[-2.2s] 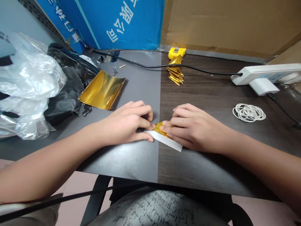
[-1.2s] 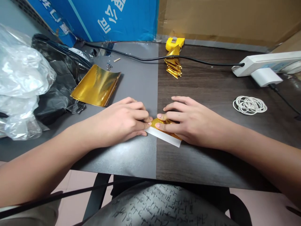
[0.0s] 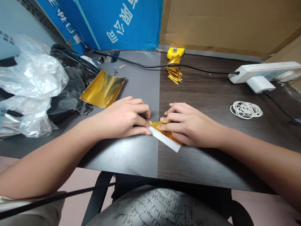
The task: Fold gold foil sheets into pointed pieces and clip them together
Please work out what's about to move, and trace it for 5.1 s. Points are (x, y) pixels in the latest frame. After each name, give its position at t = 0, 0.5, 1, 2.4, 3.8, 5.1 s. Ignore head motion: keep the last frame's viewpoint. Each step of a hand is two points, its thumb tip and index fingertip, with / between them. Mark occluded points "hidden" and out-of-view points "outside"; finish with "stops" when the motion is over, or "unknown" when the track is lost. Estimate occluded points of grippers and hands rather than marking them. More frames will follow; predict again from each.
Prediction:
small white-backed gold foil piece: (164, 134) (159, 136) (163, 159) (159, 135) stops
left hand: (151, 134)/(148, 127) (155, 135)/(161, 118) (159, 191)/(158, 167) (154, 139)/(144, 137) (153, 131)/(145, 134) (151, 132)/(145, 135)
right hand: (168, 130)/(159, 130) (168, 130)/(160, 127) (171, 153)/(172, 151) (158, 143)/(162, 147) (160, 136)/(167, 145) (160, 136)/(169, 145)

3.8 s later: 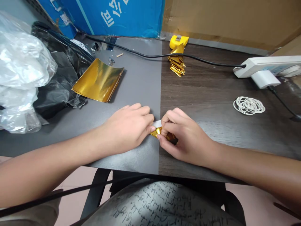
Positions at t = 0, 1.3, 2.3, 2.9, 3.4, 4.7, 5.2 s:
small white-backed gold foil piece: (160, 131) (160, 131) (158, 129) (160, 130) (161, 131) (161, 122) (163, 143)
left hand: (153, 126)/(145, 130) (152, 128)/(144, 131) (152, 129)/(142, 128) (153, 150)/(148, 142) (152, 148)/(150, 142) (155, 147)/(151, 139) (160, 190)/(153, 161)
right hand: (161, 133)/(169, 142) (161, 132)/(170, 141) (160, 136)/(164, 140) (161, 137)/(167, 143) (171, 152)/(158, 143) (175, 138)/(171, 137) (172, 159)/(173, 157)

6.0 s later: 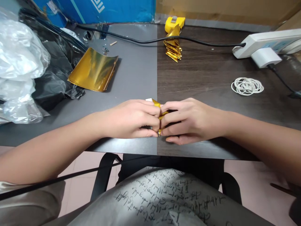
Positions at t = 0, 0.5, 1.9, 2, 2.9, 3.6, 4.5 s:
small white-backed gold foil piece: (159, 115) (159, 115) (158, 116) (158, 115) (157, 115) (157, 106) (153, 106)
left hand: (160, 135)/(156, 134) (158, 131)/(157, 131) (155, 128)/(151, 125) (155, 125)/(151, 125) (155, 129)/(150, 127) (148, 108)/(141, 111) (152, 112)/(159, 97)
right hand: (167, 139)/(163, 136) (169, 136)/(162, 137) (170, 135)/(156, 137) (169, 135)/(157, 137) (169, 136)/(157, 138) (174, 121)/(173, 116) (167, 99)/(160, 91)

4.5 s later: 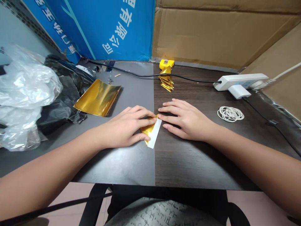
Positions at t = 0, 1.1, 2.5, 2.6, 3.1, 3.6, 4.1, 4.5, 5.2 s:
small white-backed gold foil piece: (151, 131) (152, 132) (155, 160) (154, 153) (151, 142) stops
left hand: (151, 137)/(157, 122) (151, 139)/(157, 124) (157, 169)/(161, 154) (156, 161)/(159, 146) (151, 152)/(155, 137) stops
right hand: (164, 125)/(158, 117) (162, 126)/(159, 120) (158, 180)/(172, 187) (157, 174)/(164, 175) (156, 160)/(156, 160) (156, 157)/(158, 160) (155, 156)/(157, 157) (158, 159)/(158, 161) (159, 166)/(157, 162)

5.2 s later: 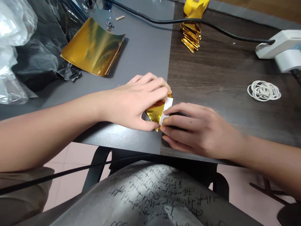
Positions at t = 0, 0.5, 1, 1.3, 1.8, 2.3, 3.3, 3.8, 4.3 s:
small white-backed gold foil piece: (159, 111) (159, 110) (161, 115) (161, 116) (163, 118) (167, 129) (166, 141) stops
left hand: (156, 124)/(164, 108) (159, 126)/(164, 106) (157, 131)/(165, 110) (150, 132)/(166, 112) (152, 130)/(153, 121) (150, 160)/(152, 140) (148, 144)/(144, 146) (147, 142)/(142, 144) (147, 141)/(140, 146)
right hand: (165, 137)/(164, 133) (165, 132)/(169, 135) (182, 105)/(176, 100) (182, 109)/(175, 108) (182, 120)/(176, 116) (185, 160)/(182, 138) (186, 150)/(188, 155) (185, 145)/(189, 150) (186, 144)/(190, 148)

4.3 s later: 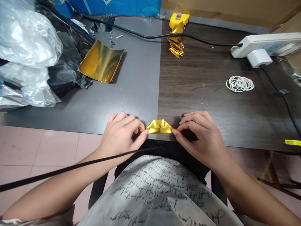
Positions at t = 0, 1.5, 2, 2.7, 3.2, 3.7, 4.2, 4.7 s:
small white-backed gold foil piece: (160, 127) (161, 117) (171, 65) (168, 78) (176, 29) (174, 33) (177, 30) (176, 30)
left hand: (146, 129)/(141, 133) (146, 117)/(144, 120) (164, 65)/(163, 70) (164, 79)/(164, 80) (169, 37)/(172, 37) (170, 43)/(172, 43) (169, 40)/(178, 38) (168, 42)/(176, 40)
right hand: (176, 129)/(179, 132) (176, 118)/(178, 121) (174, 70)/(176, 66) (173, 77)/(170, 81) (179, 37)/(172, 36) (179, 39)/(173, 35) stops

